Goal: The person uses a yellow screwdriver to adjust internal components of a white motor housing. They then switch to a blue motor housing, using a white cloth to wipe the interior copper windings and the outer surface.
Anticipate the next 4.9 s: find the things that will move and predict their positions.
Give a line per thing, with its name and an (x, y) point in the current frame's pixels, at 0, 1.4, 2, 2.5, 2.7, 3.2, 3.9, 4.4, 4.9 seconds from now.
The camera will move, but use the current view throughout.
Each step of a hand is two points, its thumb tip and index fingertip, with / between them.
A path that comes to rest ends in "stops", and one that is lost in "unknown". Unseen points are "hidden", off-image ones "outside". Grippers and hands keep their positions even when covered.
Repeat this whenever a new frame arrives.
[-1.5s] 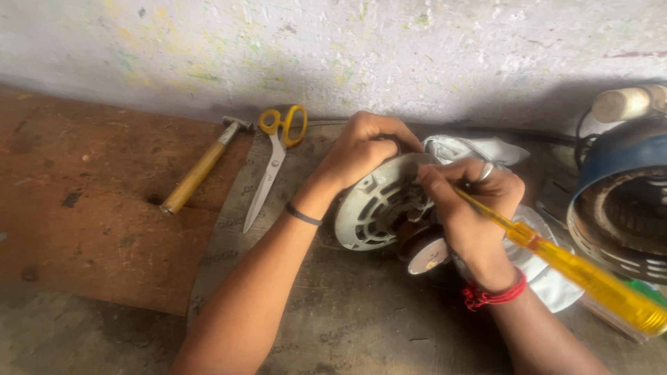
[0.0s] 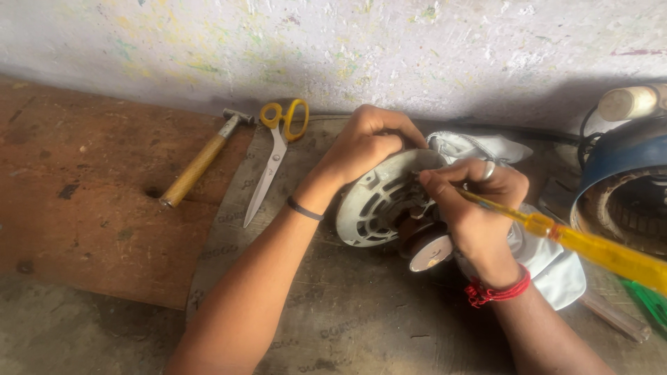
yellow screwdriver: (538, 224) (533, 232) (544, 222) (537, 226) (543, 218) (545, 215) (553, 203) (557, 189) (540, 210)
right hand: (430, 174)/(431, 179) (435, 172)/(435, 180) (440, 163)/(440, 169) (440, 161)/(440, 169) (440, 161)/(440, 169) (440, 162)/(439, 171) (439, 165)/(440, 172) (437, 168)/(439, 171) (430, 177)/(427, 183)

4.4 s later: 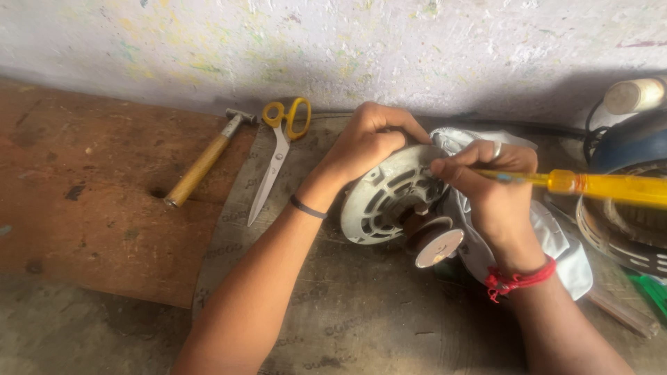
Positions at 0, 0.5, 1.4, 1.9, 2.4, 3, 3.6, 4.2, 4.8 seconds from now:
yellow screwdriver: (561, 182) (543, 204) (535, 192) (548, 193) (556, 182) (326, 93) (356, 149) (360, 146) (362, 145)
white cloth: (539, 231) (539, 231) (539, 231) (539, 231) (539, 231) (501, 223) (434, 215) (455, 209) (460, 204)
left hand: (402, 143)/(424, 145) (405, 143)/(425, 147) (404, 143)/(425, 146) (400, 142)/(422, 142) (410, 128)/(429, 128) (290, 41)/(318, 75) (377, 99)/(403, 128) (391, 143)/(401, 138) (405, 145)/(384, 135)
right hand: (439, 164)/(441, 167) (432, 173)/(429, 178) (421, 177)/(423, 174) (429, 171)/(431, 168) (517, 141)/(512, 133) (461, 184)/(468, 139) (401, 193)/(412, 161) (402, 169)/(420, 159) (430, 138)/(450, 141)

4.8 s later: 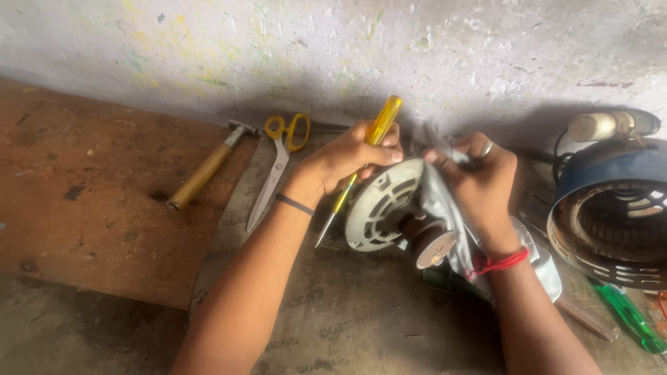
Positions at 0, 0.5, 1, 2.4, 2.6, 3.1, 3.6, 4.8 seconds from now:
yellow screwdriver: (362, 158) (361, 158) (360, 152) (493, 91) (532, 147) (520, 149) (519, 147) (507, 151)
white cloth: (451, 211) (443, 209) (463, 224) (509, 236) stops
left hand: (401, 161)/(382, 151) (391, 168)/(392, 160) (389, 155)/(370, 147) (382, 116)/(409, 142) (413, 149)/(415, 156) (411, 155)/(414, 161) stops
right hand: (423, 156)/(441, 159) (400, 185)/(420, 184) (431, 180)/(428, 156) (481, 158)/(472, 156) (477, 155)/(469, 155) (444, 166)/(449, 158) (442, 163)/(447, 162) (442, 167)/(446, 164)

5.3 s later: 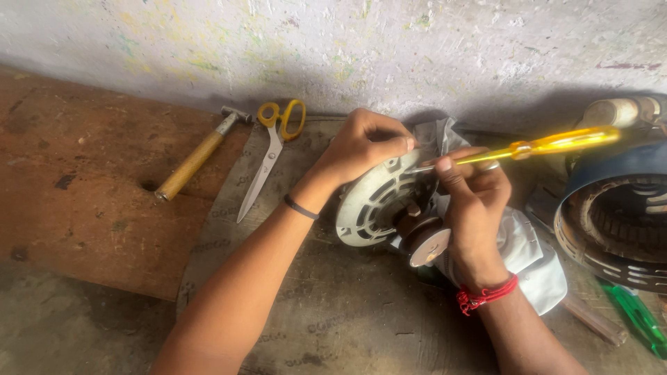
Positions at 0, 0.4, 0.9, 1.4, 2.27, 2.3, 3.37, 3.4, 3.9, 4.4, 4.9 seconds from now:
yellow screwdriver: (520, 150) (534, 162) (526, 161) (526, 159) (548, 135) (548, 135) (536, 137) (546, 136) (556, 141) (543, 137) (538, 137)
right hand: (448, 160)/(454, 155) (455, 158)/(458, 158) (458, 161)/(461, 166) (462, 159)/(462, 161) (462, 154)/(467, 154) (461, 153)/(466, 154) (457, 157)/(462, 157) (459, 155)/(464, 156) (461, 153)/(468, 153) (460, 154)/(466, 155) (456, 157)/(461, 156)

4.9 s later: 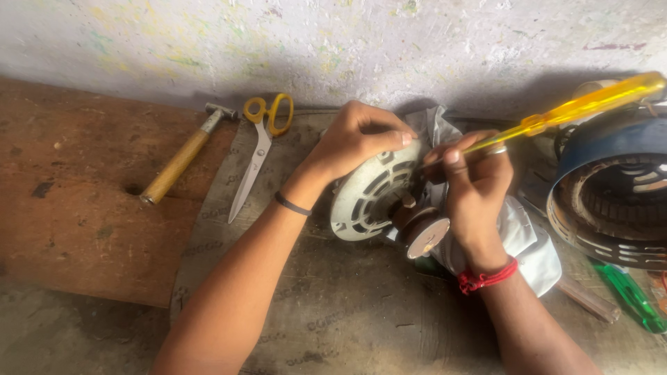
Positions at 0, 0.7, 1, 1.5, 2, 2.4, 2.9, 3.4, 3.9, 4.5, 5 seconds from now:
yellow screwdriver: (533, 125) (518, 125) (527, 126) (548, 133) (522, 126) (541, 146) (529, 144) (537, 147) (522, 145) (531, 146) (528, 149)
right hand: (451, 149)/(456, 148) (443, 154)/(449, 151) (446, 152)/(451, 149) (452, 150)/(459, 149) (443, 154)/(450, 153) (448, 156)/(458, 154) (437, 162)/(447, 160) (447, 156)/(455, 157) stops

